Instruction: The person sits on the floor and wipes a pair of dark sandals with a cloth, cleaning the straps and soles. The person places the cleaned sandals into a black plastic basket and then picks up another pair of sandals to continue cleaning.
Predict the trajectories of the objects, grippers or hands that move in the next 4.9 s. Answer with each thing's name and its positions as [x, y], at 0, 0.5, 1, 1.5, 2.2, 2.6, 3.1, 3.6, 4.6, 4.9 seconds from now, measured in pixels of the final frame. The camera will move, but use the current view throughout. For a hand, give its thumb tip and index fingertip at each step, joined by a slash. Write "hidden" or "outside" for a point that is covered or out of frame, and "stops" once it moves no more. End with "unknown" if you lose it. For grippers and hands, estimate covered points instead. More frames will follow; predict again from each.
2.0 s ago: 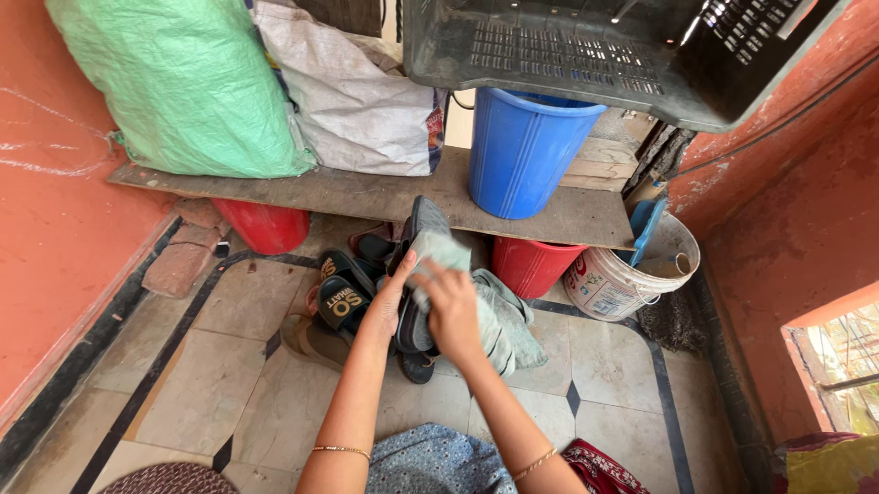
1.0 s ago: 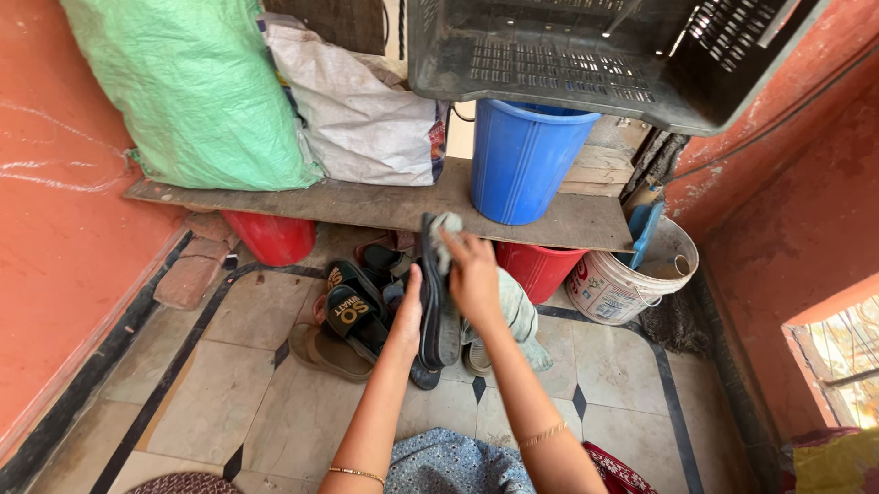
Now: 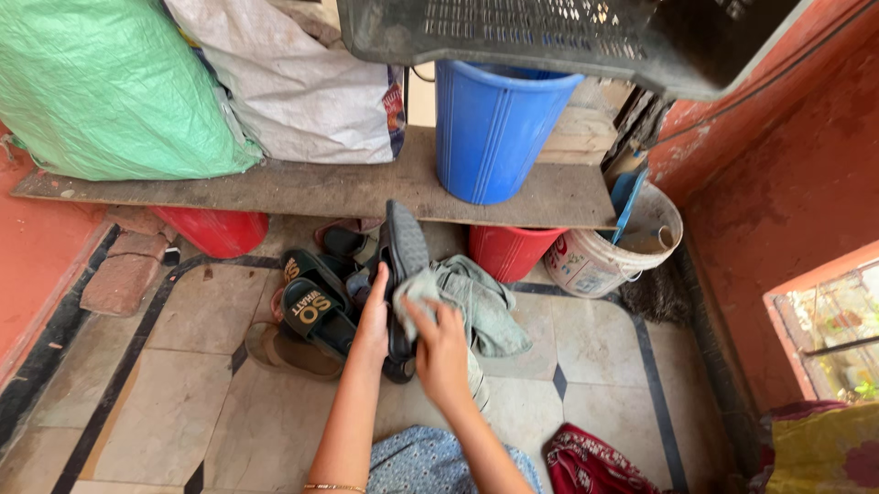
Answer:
dark cross-strap sandal: [402, 279] [403, 283] [419, 306] [390, 285] [401, 294] [387, 287] [424, 266] [412, 262] [415, 275] [419, 291]
grey-green wiping cloth: [419, 299] [427, 261] [438, 223] [409, 320] [438, 262] [412, 304] [435, 357] [434, 301] [494, 299] [455, 233]
left hand: [382, 267]/[422, 276] [381, 269]/[403, 272] [411, 284]/[413, 277] [366, 272]/[380, 278] [369, 283]/[411, 282] [348, 277]/[392, 267] [404, 289]/[390, 266] [386, 280]/[393, 273] [403, 295]/[400, 282] [408, 309]/[399, 284]
right hand: [430, 340]/[406, 298] [437, 295]/[419, 249] [453, 249]/[426, 209] [428, 367]/[400, 329] [459, 298]/[435, 249] [420, 347]/[402, 303] [451, 323]/[448, 291] [429, 320]/[438, 297] [506, 302]/[503, 264] [467, 260]/[442, 238]

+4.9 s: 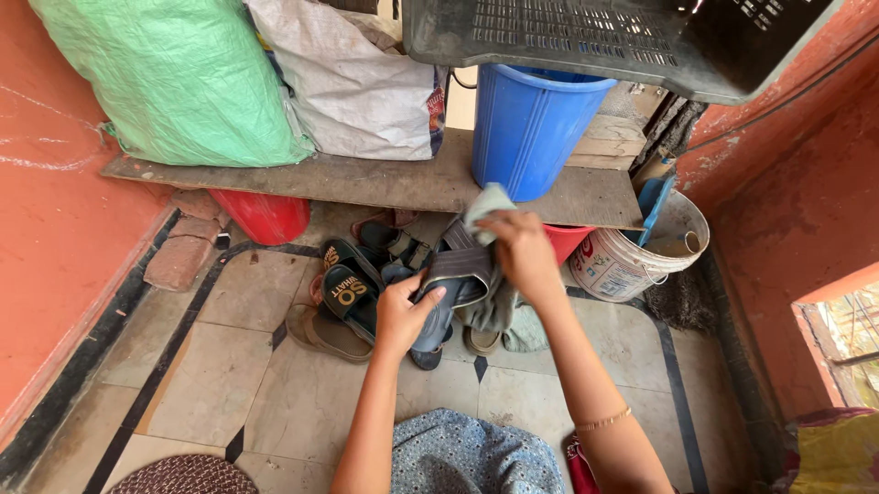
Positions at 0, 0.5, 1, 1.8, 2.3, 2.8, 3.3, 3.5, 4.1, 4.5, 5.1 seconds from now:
dark cross-strap sandal: [453, 274] [458, 279] [459, 282] [450, 285] [430, 271] [438, 283] [449, 282] [447, 278] [446, 278] [440, 274] [452, 283]
grey-green wiping cloth: [490, 220] [509, 226] [472, 313] [539, 284] [487, 307] [473, 255] [456, 305] [468, 298] [481, 319] [463, 315] [473, 334]
left hand: [443, 290]/[434, 268] [444, 299]/[436, 280] [441, 296]/[440, 297] [434, 299]/[424, 291] [409, 293]/[403, 280] [422, 301]/[416, 289] [425, 303]/[422, 296] [427, 301]/[424, 291] [424, 304]/[437, 307] [419, 301]/[420, 295] [435, 305]/[432, 295]
right hand: [500, 246]/[478, 223] [527, 233]/[501, 214] [467, 345]/[455, 313] [544, 261]/[573, 230] [509, 284]/[499, 257] [468, 287]/[462, 256] [456, 326]/[454, 294] [455, 328]/[445, 298] [474, 321]/[476, 301] [464, 347]/[457, 316] [478, 368]/[463, 336]

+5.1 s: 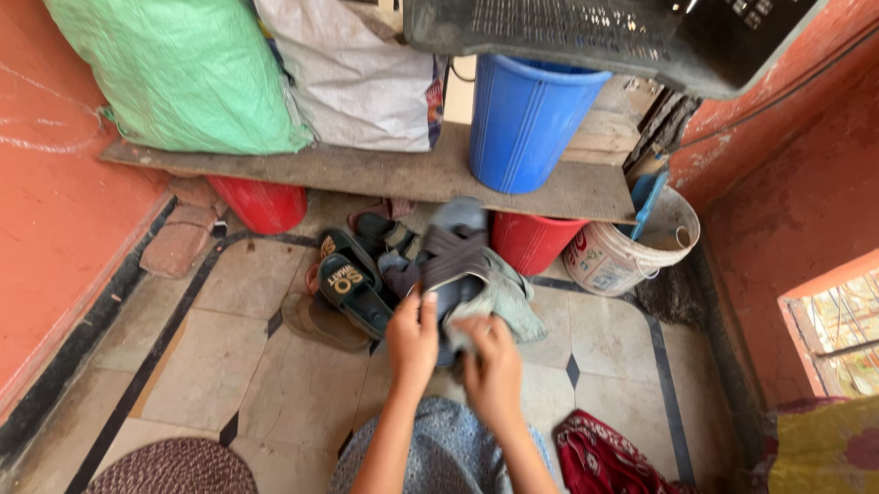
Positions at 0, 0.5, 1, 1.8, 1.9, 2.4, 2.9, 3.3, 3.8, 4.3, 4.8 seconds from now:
dark cross-strap sandal: [449, 274] [437, 269] [426, 261] [426, 272] [438, 275] [437, 293] [429, 269] [442, 254] [433, 189] [454, 195] [430, 171]
grey-green wiping cloth: [468, 322] [455, 337] [450, 331] [480, 318] [512, 281] [460, 248] [441, 337] [461, 284] [460, 221] [474, 214] [456, 225]
left hand: [432, 295]/[429, 286] [417, 295]/[411, 278] [406, 286]/[402, 273] [403, 293]/[400, 278] [414, 297]/[407, 281] [425, 307]/[420, 289] [401, 291]/[398, 272] [419, 280]/[416, 263] [414, 230]/[411, 213] [431, 218]/[428, 212] [410, 192]/[413, 187]
right hand: [472, 356]/[459, 324] [455, 370]/[443, 341] [448, 369]/[430, 343] [491, 328]/[477, 298] [516, 297]/[519, 255] [462, 272]/[459, 218] [435, 381]/[430, 335] [460, 316]/[454, 269] [474, 260]/[454, 200] [483, 258]/[464, 198] [480, 271]/[444, 213]

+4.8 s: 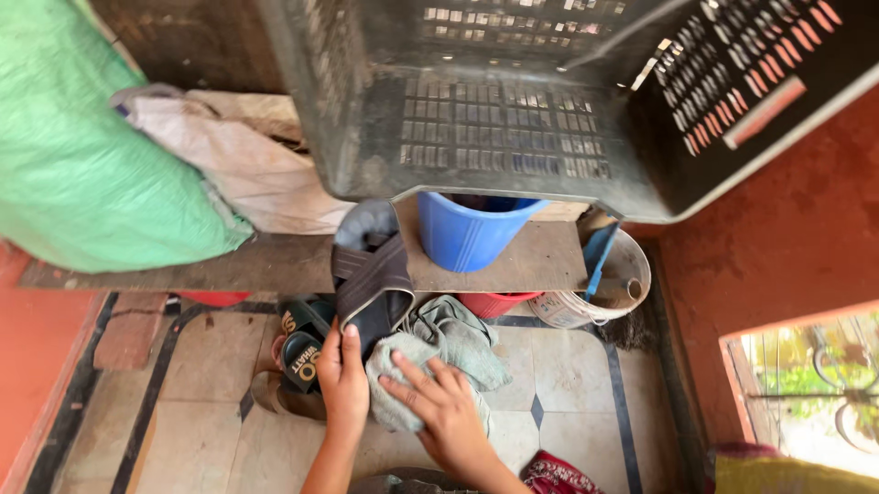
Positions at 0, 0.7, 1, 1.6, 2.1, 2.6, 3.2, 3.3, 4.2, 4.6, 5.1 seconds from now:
dark cross-strap sandal: [371, 291] [423, 276] [425, 260] [415, 258] [414, 286] [393, 377] [398, 368] [390, 369] [401, 323] [442, 281] [454, 262]
grey-green wiping cloth: [398, 377] [439, 335] [445, 297] [433, 305] [413, 337] [387, 423] [413, 414] [404, 412] [408, 371] [453, 319] [469, 288]
left hand: [351, 329]/[354, 308] [424, 321]/[408, 290] [429, 313]/[412, 286] [414, 301]/[404, 277] [404, 336]/[394, 300] [381, 420]/[369, 382] [398, 414]/[379, 382] [391, 414]/[368, 381] [395, 371]/[373, 327] [435, 330]/[411, 291] [425, 299]/[420, 278]
right hand: [424, 421]/[384, 378] [431, 385]/[432, 336] [448, 331]/[435, 288] [433, 343]/[431, 293] [410, 380]/[409, 334] [390, 466]/[378, 422] [425, 457]/[409, 421] [415, 457]/[397, 420] [412, 414]/[405, 368] [459, 351]/[451, 313] [467, 313]/[459, 283]

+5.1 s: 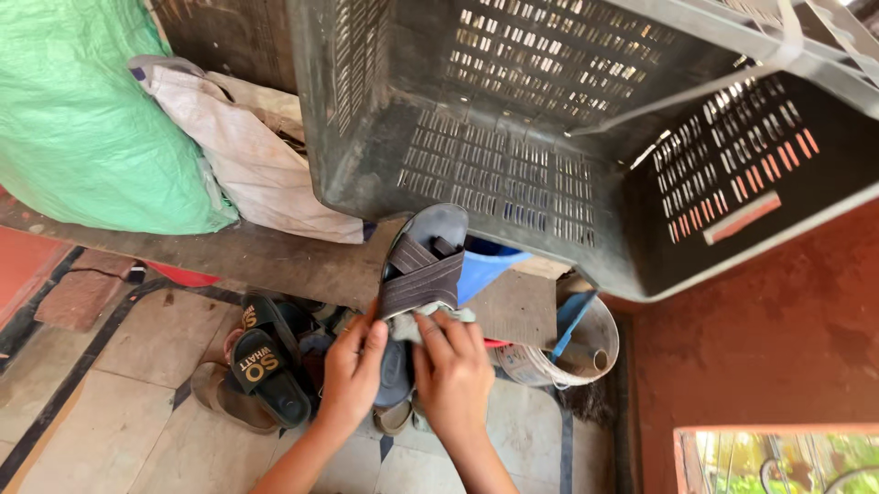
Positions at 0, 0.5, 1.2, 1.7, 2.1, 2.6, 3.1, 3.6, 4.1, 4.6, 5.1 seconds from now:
dark cross-strap sandal: [419, 292] [411, 282] [354, 282] [354, 310] [358, 319] [344, 295] [369, 299] [385, 314] [377, 305] [380, 333] [365, 326]
grey-green wiping cloth: [426, 322] [417, 315] [385, 416] [360, 358] [377, 344] [330, 430] [458, 360] [371, 357] [433, 377] [415, 323] [401, 312]
left hand: [381, 324]/[382, 302] [370, 313]/[376, 293] [305, 305]/[323, 326] [311, 343]/[326, 326] [329, 355]/[322, 323] [286, 321]/[316, 332] [319, 322]/[336, 344] [334, 338]/[349, 316] [326, 327]/[344, 331] [350, 359]/[352, 328] [338, 353]/[345, 324]
right hand: [419, 348]/[416, 315] [408, 350]/[401, 319] [432, 398]/[401, 376] [357, 400]/[332, 368] [344, 356]/[363, 338] [343, 451]/[304, 424] [478, 350]/[480, 317] [368, 381]/[354, 353] [444, 371]/[441, 332] [415, 338]/[417, 302] [396, 328]/[396, 298]

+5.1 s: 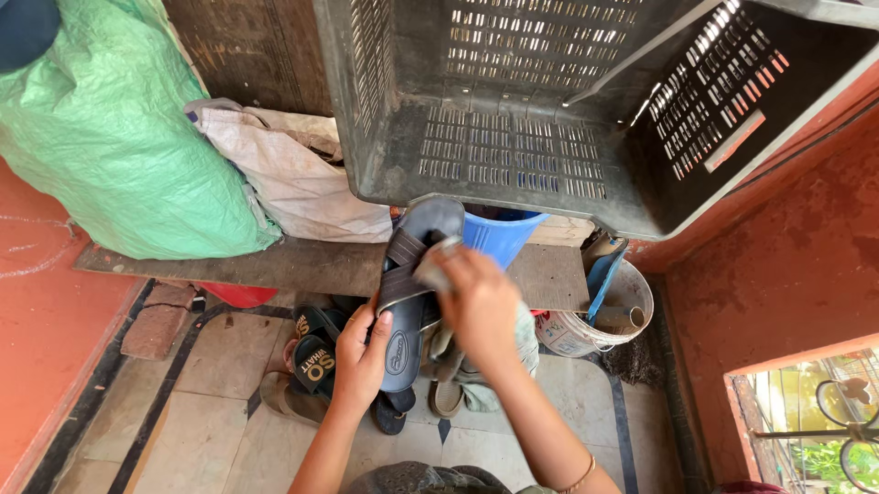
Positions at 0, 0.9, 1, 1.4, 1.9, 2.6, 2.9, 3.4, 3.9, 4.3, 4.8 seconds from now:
dark cross-strap sandal: [409, 291] [421, 300] [420, 302] [423, 306] [423, 306] [430, 308] [427, 309] [410, 292] [409, 275] [358, 253] [395, 276]
grey-green wiping cloth: [439, 268] [463, 242] [468, 247] [480, 233] [488, 238] [497, 233] [479, 243] [420, 285] [424, 303] [392, 356] [403, 344]
left hand: [389, 314]/[391, 292] [392, 322]/[388, 293] [390, 324]/[385, 297] [393, 330]/[386, 300] [392, 329]/[385, 299] [396, 338]/[392, 301] [395, 335]/[389, 300] [389, 317]/[379, 288] [393, 309]/[377, 279] [328, 291]/[337, 316] [362, 301]/[367, 267]
right hand: [437, 283]/[434, 254] [468, 250]/[462, 220] [475, 247]/[466, 221] [484, 237]/[478, 211] [485, 242]/[494, 219] [491, 234]/[508, 217] [474, 244]/[492, 226] [424, 309]/[415, 270] [421, 329]/[414, 285] [408, 376]/[378, 337] [408, 367]/[405, 327]

